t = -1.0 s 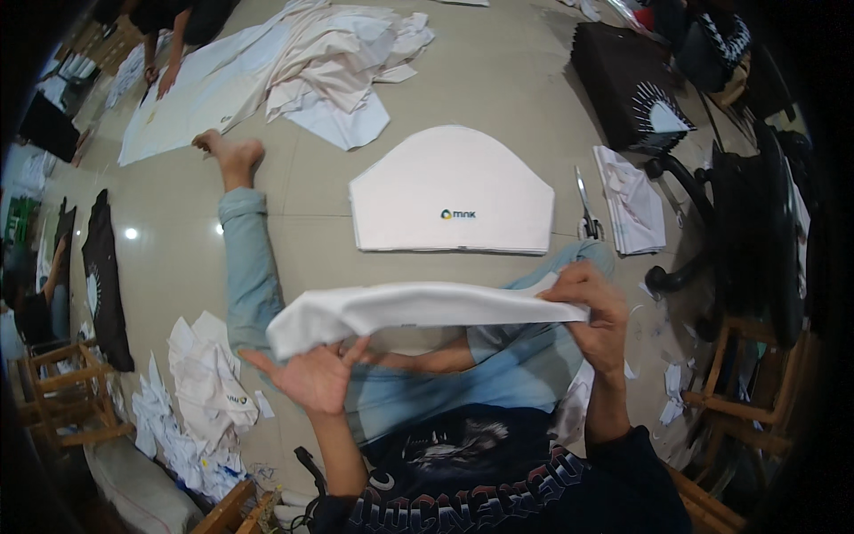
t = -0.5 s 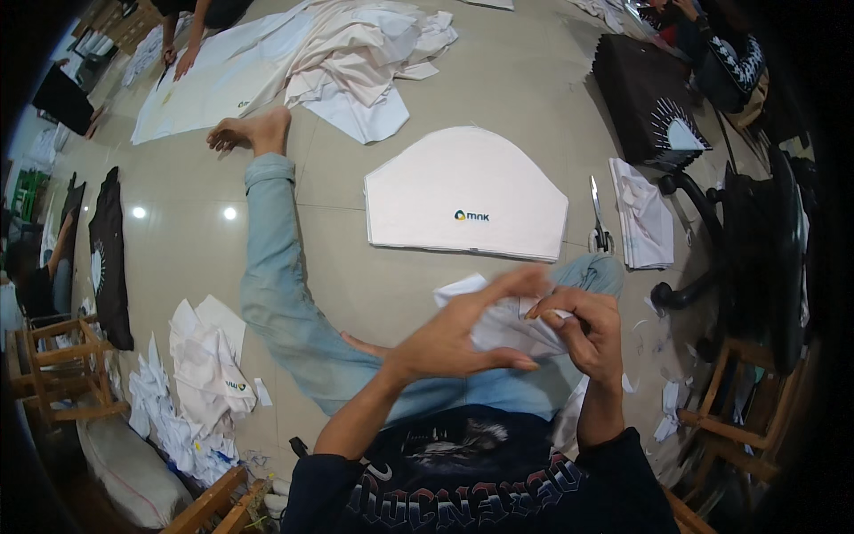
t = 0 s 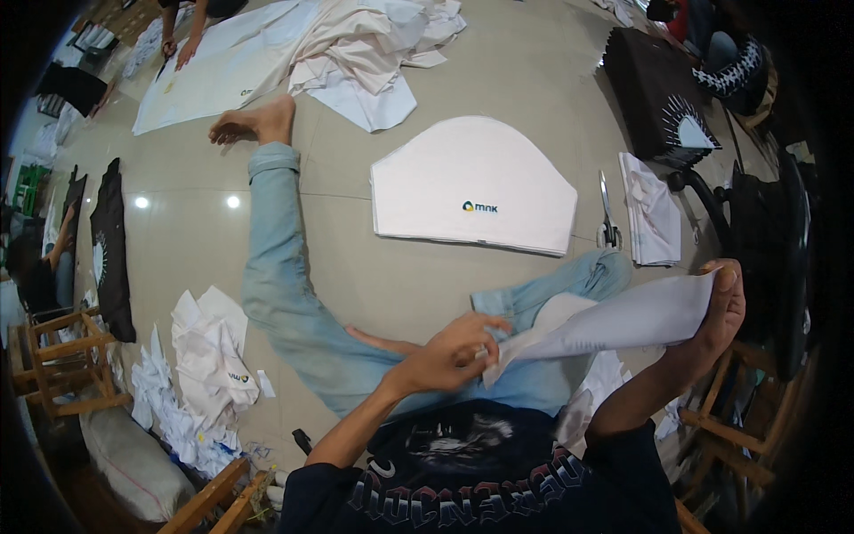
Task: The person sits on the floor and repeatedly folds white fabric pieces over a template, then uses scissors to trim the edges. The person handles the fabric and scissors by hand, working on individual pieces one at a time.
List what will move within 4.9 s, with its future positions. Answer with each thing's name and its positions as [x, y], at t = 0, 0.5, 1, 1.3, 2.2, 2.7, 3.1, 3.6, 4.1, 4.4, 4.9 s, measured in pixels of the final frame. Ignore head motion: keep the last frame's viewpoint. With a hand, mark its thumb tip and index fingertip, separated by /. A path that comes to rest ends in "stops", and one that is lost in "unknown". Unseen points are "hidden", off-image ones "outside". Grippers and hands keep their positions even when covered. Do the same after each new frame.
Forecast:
white fabric sleeve piece with logo: [600, 324] [617, 323] [436, 185] [433, 133] [482, 114] [476, 179] [475, 185] [468, 184] stops
left hand: [498, 371]/[507, 349] [517, 364]/[519, 353] [382, 127]/[387, 133] [439, 201]/[448, 188] [335, 107]/[355, 97] [378, 216]/[391, 205] [376, 221]/[388, 209] [429, 437]/[432, 416] outside [389, 475]/[383, 466] [387, 312]/[391, 296]
right hand: [721, 273]/[697, 283] [726, 245]/[710, 247] [651, 161]/[642, 161] [486, 203]/[494, 129] [624, 157]/[620, 162] [563, 227]/[562, 223] [557, 237]/[556, 234] [561, 234]/[560, 225] [530, 222]/[528, 213] [375, 190]/[379, 178] [354, 177]/[363, 176]

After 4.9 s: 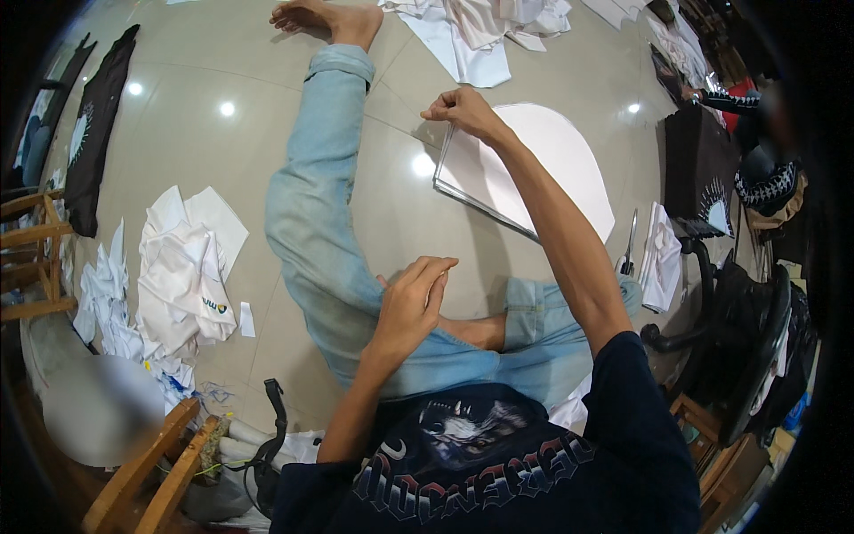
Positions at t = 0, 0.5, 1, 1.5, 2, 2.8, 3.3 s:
scissors with white-wrapped handles: [628, 248] [628, 248] [627, 248] [625, 240] [524, 219] [453, 189] [631, 239]
left hand: [441, 275]/[451, 259] [444, 132]/[427, 126] [432, 126]/[427, 128] [451, 134]/[440, 135] [439, 128]/[434, 134] [420, 108]/[414, 115] [194, 340]/[168, 354]
right hand: [429, 117]/[436, 120] [471, 126]/[467, 128] [622, 264]/[627, 264] [618, 258]/[632, 245] [541, 230]/[513, 215] [452, 204]/[446, 198] [623, 245]/[628, 242]

